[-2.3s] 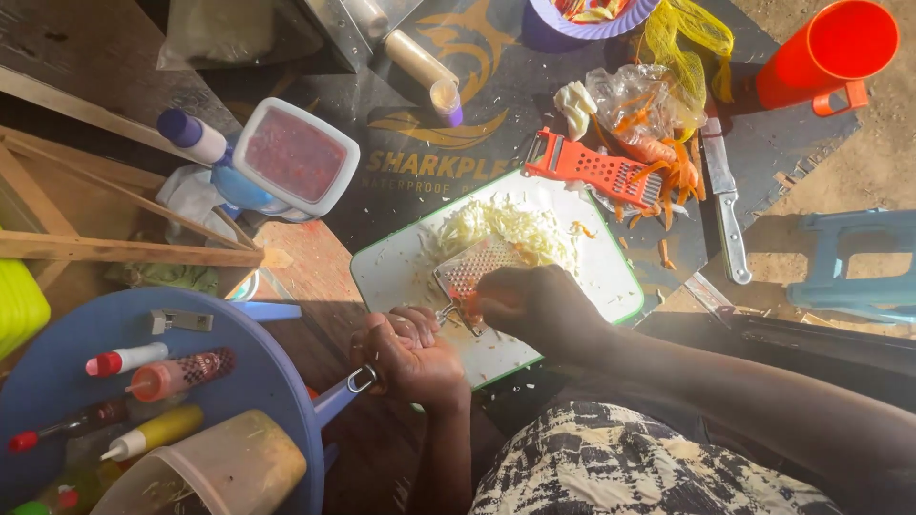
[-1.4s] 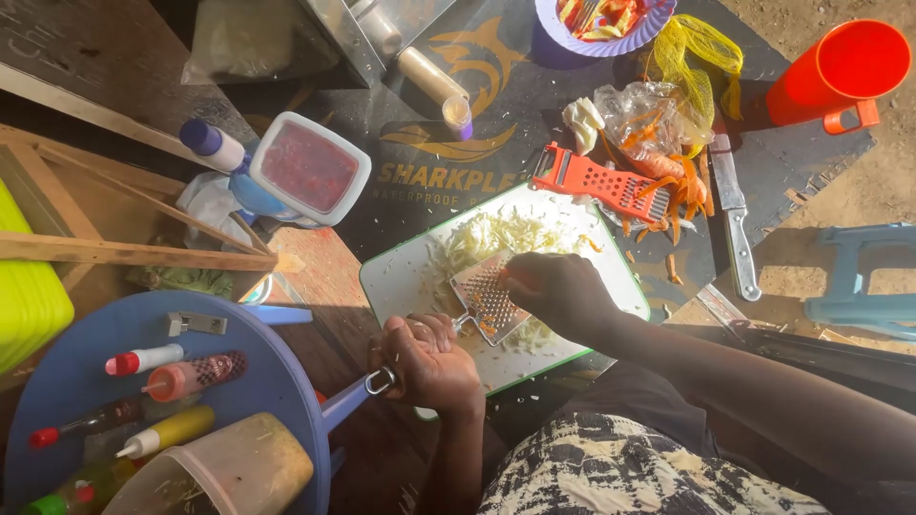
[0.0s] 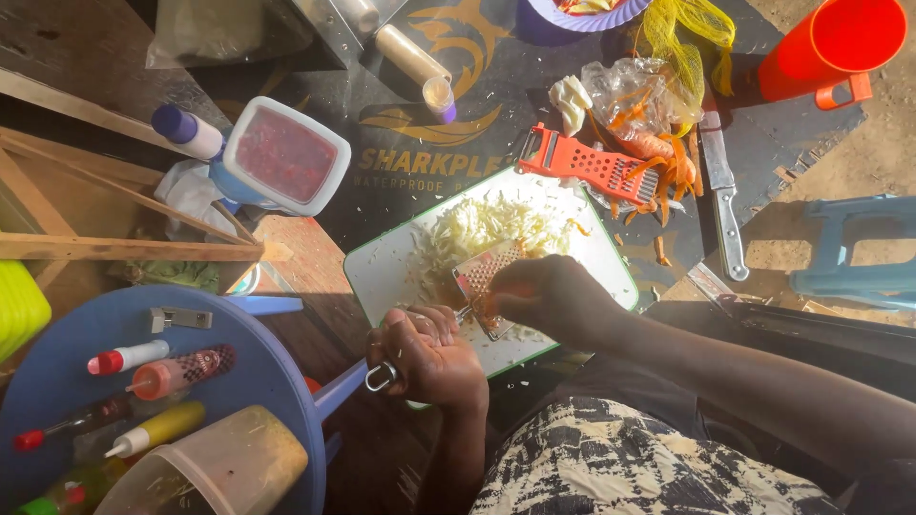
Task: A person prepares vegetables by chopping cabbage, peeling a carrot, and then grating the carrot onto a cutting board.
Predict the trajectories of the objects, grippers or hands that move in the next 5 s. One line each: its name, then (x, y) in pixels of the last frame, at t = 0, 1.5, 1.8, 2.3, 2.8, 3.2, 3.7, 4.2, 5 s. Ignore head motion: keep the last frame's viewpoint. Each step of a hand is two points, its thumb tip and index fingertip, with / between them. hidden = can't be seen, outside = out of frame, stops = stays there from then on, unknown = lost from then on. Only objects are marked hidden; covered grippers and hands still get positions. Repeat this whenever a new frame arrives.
metal hand grater: (474, 286) (498, 300) (498, 295) (499, 283) (515, 279) (505, 287) (501, 292) (500, 291) (497, 283)
small peeled carrot piece: (488, 303) (543, 279) (529, 275) (535, 265) (542, 255) (553, 258) (547, 256) (520, 274) (520, 256)
left hand: (406, 320)/(422, 363) (410, 324)/(431, 364) (416, 316)/(439, 362) (385, 313)/(414, 365) (425, 297)/(458, 342) (413, 318)/(434, 362) (411, 316)/(437, 358) (410, 306)/(434, 353) (422, 299)/(444, 347)
right hand: (505, 294)/(495, 278) (525, 289)/(521, 277) (518, 289)/(516, 276) (555, 247)/(550, 246) (534, 257)/(536, 256) (525, 276)/(521, 275) (522, 262)/(527, 269) (519, 268)/(521, 286) (517, 252)/(530, 262)

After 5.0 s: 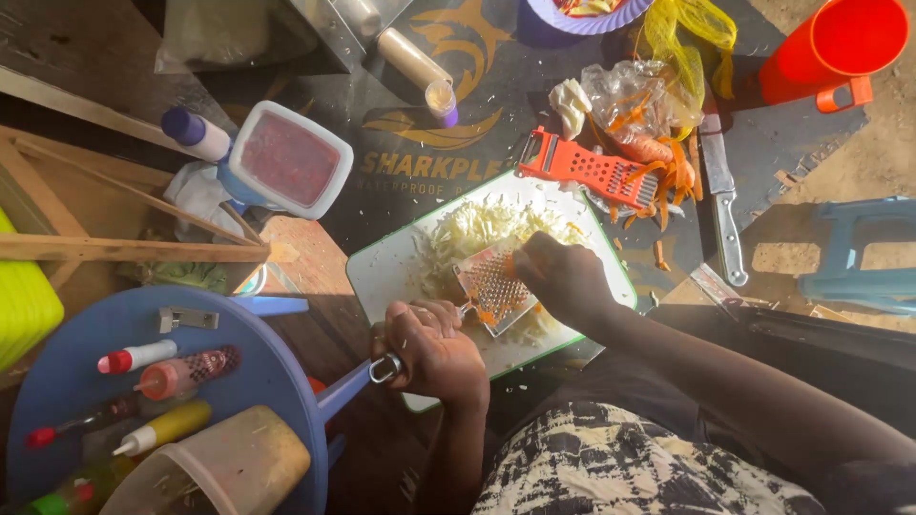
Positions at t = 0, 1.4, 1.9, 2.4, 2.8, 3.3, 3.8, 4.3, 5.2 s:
small peeled carrot piece: (511, 265) (494, 292) (500, 285) (523, 279) (479, 295) (491, 289) (498, 284) (505, 279) (494, 309)
left hand: (412, 308)/(434, 354) (403, 316)/(424, 361) (396, 316)/(417, 359) (407, 317)/(421, 361) stops
right hand: (508, 261)/(522, 271) (494, 278)/(513, 286) (487, 277)/(514, 287) (516, 274)/(536, 288) (494, 282)/(516, 297) (505, 281)/(528, 292) (505, 279)/(528, 291) (509, 278)/(531, 290) (503, 349)/(503, 301)

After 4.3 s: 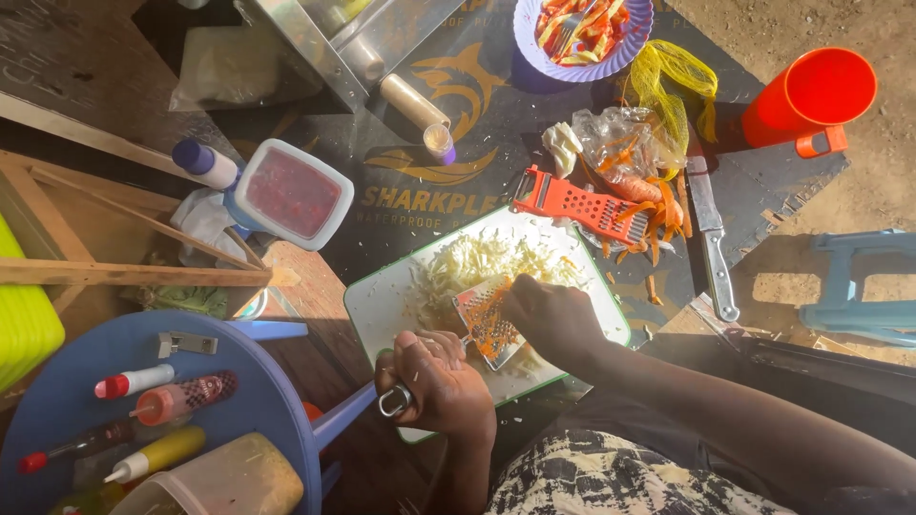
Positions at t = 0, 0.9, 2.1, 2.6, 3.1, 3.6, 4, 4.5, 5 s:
metal hand grater: (485, 323) (473, 308) (490, 316) (479, 317) (487, 313) (475, 313) (475, 319) (474, 311) (475, 327)
small peeled carrot piece: (502, 296) (490, 327) (519, 281) (504, 298) (515, 273) (496, 293) (488, 297) (493, 294) (513, 292)
left hand: (409, 339)/(425, 381) (405, 338)/(420, 383) (420, 334)/(430, 373) (402, 326)/(424, 378) (409, 322)/(432, 372) (396, 327)/(414, 374) (402, 325)/(421, 374) (388, 336)/(405, 384) (378, 343)/(396, 390)
right hand: (506, 295)/(528, 306) (499, 367)/(499, 319) (520, 299)/(522, 302) (507, 300)/(498, 290) (512, 296)/(504, 288) (498, 305)/(497, 292) (505, 301)/(504, 289) (491, 312)/(498, 304) (502, 302)/(508, 296)

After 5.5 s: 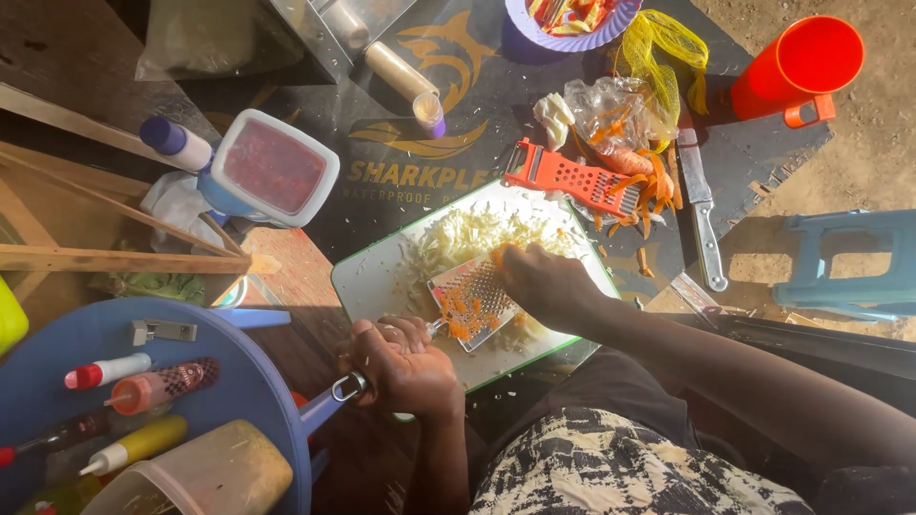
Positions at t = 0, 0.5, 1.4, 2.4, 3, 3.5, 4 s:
metal hand grater: (467, 305) (457, 306) (458, 292) (454, 298) (468, 295) (460, 290) (462, 287)
small peeled carrot piece: (499, 259) (493, 260) hidden (483, 296) (509, 273) hidden hidden
left hand: (367, 325)/(388, 372) (366, 324)/(386, 368) (388, 310)/(408, 353) (364, 331)/(400, 371) (369, 323)/(402, 363) (374, 325)/(404, 365) (378, 321)/(408, 360)
right hand: (492, 282)/(499, 272) (495, 289)/(498, 281) (483, 283)/(488, 279) (489, 292)/(482, 300) (505, 282)/(498, 285) (490, 284)/(489, 291) (490, 289)/(488, 288)

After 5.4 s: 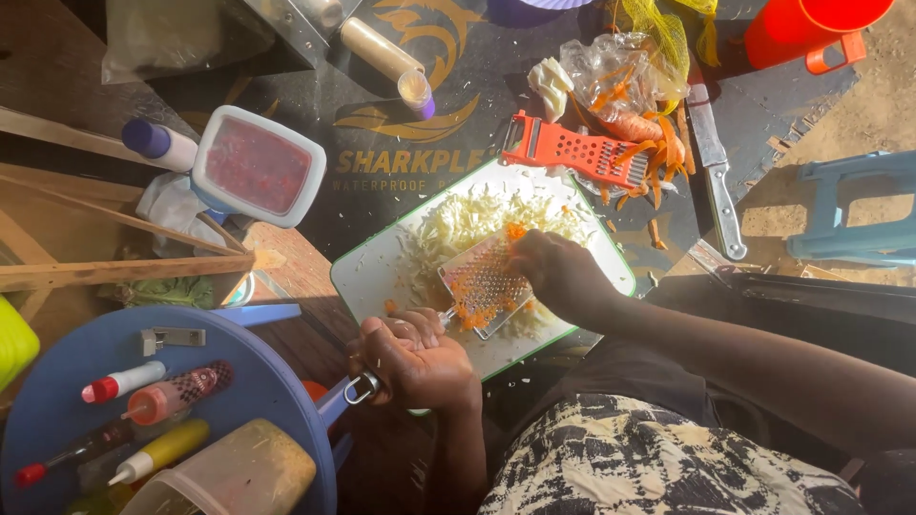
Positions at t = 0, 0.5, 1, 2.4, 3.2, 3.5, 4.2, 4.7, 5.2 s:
metal hand grater: (478, 289) (474, 288) (459, 294) (476, 291) (472, 285) (478, 290) (459, 294) (467, 286) (466, 279)
left hand: (377, 323)/(409, 362) (373, 325)/(405, 367) (370, 333)/(397, 376) (372, 320)/(407, 360) (381, 324)/(408, 368) (378, 322)/(410, 369) (383, 323)/(408, 370) (391, 322)/(422, 370) (385, 326)/(418, 368)
right hand: (503, 271)/(505, 274) (503, 279)/(490, 290) (480, 283)/(487, 285) (523, 269)/(519, 283) (496, 267)/(498, 263) (493, 256)/(493, 253) (482, 277)/(488, 274) (499, 264)/(504, 267) (482, 271)/(491, 268)

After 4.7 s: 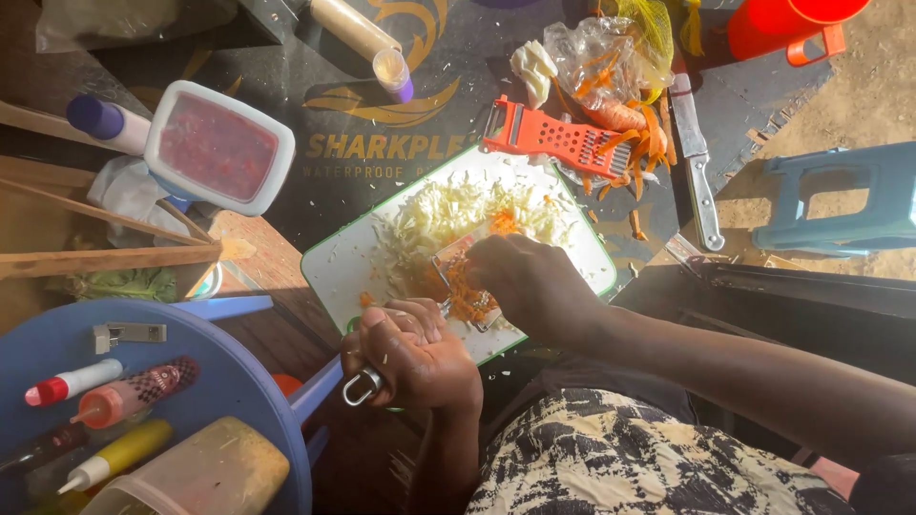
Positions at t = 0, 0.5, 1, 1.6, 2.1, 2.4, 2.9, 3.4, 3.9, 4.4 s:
left hand: (374, 316)/(407, 366) (368, 320)/(403, 364) (383, 315)/(416, 364) (382, 310)/(409, 357) (383, 304)/(416, 347) (386, 303)/(416, 348) (378, 292)/(409, 335) (375, 299)/(404, 343) (374, 294)/(406, 338) (372, 290)/(404, 335)
right hand: (486, 255)/(491, 258) (469, 262)/(478, 259) (481, 250)/(483, 249) (475, 264)/(476, 258) (474, 257)/(473, 254) (484, 264)/(485, 272) (492, 252)/(491, 263) (493, 267)/(496, 258) (498, 258)/(496, 272) (490, 265)/(492, 270)

